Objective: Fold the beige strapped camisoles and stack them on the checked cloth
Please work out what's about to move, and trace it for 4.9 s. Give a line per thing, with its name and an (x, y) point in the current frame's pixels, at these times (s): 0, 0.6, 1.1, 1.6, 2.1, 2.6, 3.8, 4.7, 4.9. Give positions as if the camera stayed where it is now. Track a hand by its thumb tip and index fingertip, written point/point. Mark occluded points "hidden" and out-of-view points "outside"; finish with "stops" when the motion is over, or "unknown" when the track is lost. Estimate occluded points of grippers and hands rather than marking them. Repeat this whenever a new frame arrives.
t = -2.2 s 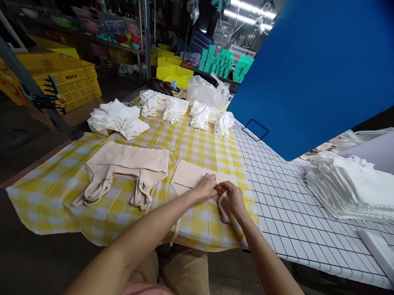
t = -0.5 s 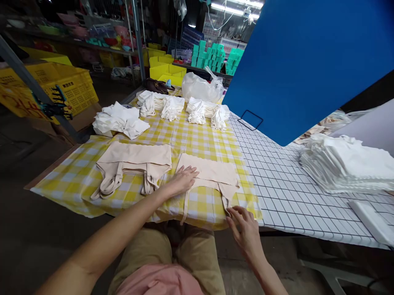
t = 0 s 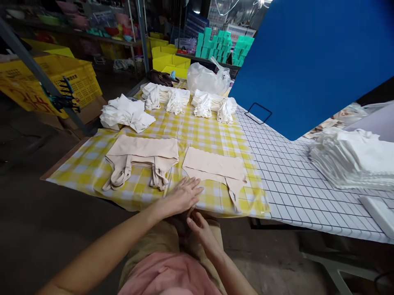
beige strapped camisole: (214, 166) (211, 167) (214, 164) (216, 164) (216, 162) (217, 163) (220, 163) (224, 165) (227, 167)
left hand: (197, 198)/(203, 189) (194, 199)/(204, 189) (205, 182)/(211, 176) (211, 181)/(210, 186) (207, 175)/(207, 178) (201, 170)/(203, 171) (206, 166)/(203, 165) stops
right hand: (188, 219)/(184, 214) (215, 225)/(203, 209) (211, 181)/(210, 189) (208, 184)/(209, 194) (207, 180)/(211, 170) (210, 169)/(207, 173) (206, 162)/(206, 165) stops

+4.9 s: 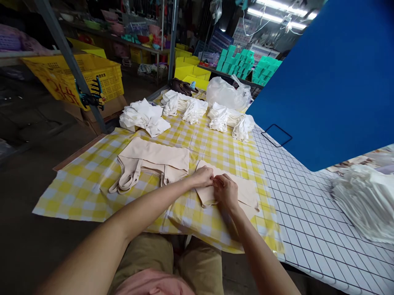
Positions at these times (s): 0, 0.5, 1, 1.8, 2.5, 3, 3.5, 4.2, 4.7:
beige strapped camisole: (237, 188) (230, 183) (227, 188) (244, 180) (257, 168) (222, 227) (255, 241) (253, 197) (132, 172)
left hand: (216, 184)/(212, 181) (209, 183)/(213, 185) (205, 174)/(209, 172) (215, 162)/(214, 161) (208, 150)/(215, 152) (178, 225)/(191, 227) (204, 189)/(206, 191) (191, 145)/(189, 149) (95, 123)/(104, 128)
right hand: (217, 180)/(213, 182) (217, 189)/(219, 190) (222, 224)/(217, 214) (265, 191)/(267, 191) (283, 182)/(283, 180) (262, 257)/(255, 254) (318, 242)/(303, 236) (322, 179)/(298, 183) (211, 155)/(211, 171)

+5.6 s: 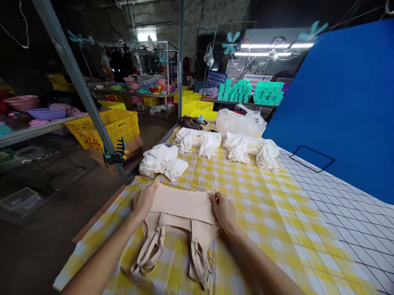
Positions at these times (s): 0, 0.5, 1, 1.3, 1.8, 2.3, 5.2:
left hand: (157, 187)/(155, 189) (171, 203)/(171, 191) (218, 243)/(221, 222) outside/(297, 291) outside/(295, 290) outside/(297, 292) (389, 240)/(393, 222)
right hand: (212, 195)/(213, 200) (208, 214)/(202, 204) (326, 293)/(312, 268) outside outside outside unknown

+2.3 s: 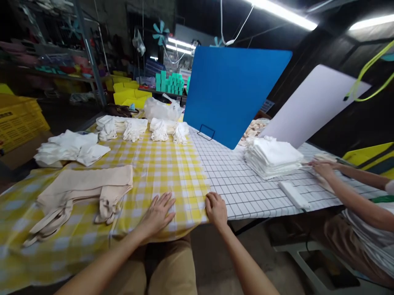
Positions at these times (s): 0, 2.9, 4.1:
left hand: (173, 213)/(176, 199) (225, 163)/(227, 154) unknown

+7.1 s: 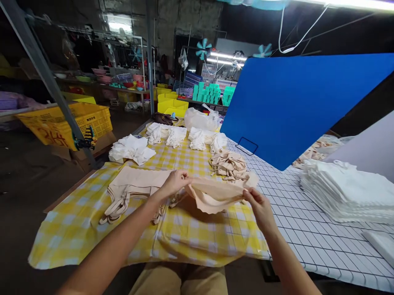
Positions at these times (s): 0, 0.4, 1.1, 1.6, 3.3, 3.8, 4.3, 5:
beige strapped camisole: (214, 195) (209, 210) (203, 218) (213, 213) (261, 238) (207, 207) (208, 205) (201, 203)
left hand: (190, 181)/(186, 183) (185, 181)/(182, 183) (182, 193)/(183, 195) (231, 197)/(232, 196) (180, 171)/(163, 170) (184, 186)/(186, 187) (196, 209)/(199, 196) (232, 233)/(233, 218)
right hand: (243, 192)/(241, 196) (235, 185)/(236, 189) (227, 205)/(232, 210) (227, 186)/(228, 193) (357, 217)/(336, 207) (231, 196)/(228, 194) (221, 207)/(217, 196) (228, 256)/(222, 261)

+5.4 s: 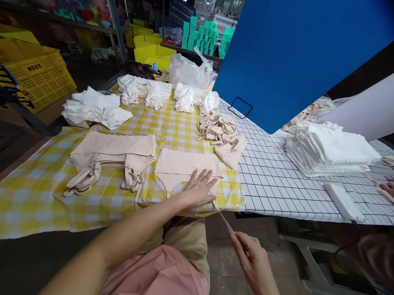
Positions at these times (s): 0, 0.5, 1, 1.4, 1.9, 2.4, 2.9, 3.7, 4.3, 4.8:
left hand: (216, 198)/(216, 180) (216, 194)/(218, 180) (253, 187)/(246, 197) (226, 182)/(225, 189) (200, 172)/(200, 174) (202, 170)/(202, 172) (201, 170)/(200, 173) (197, 176)/(202, 176) (171, 188)/(177, 175) (172, 194)/(176, 177)
right hand: (231, 239)/(228, 242) (267, 201)/(260, 202) (247, 188)/(237, 179) (231, 182)/(223, 182) (215, 176)/(210, 176) (208, 168)/(204, 169) (205, 168)/(200, 169) (219, 181)/(215, 179) (171, 224)/(173, 212) (188, 230)/(188, 238)

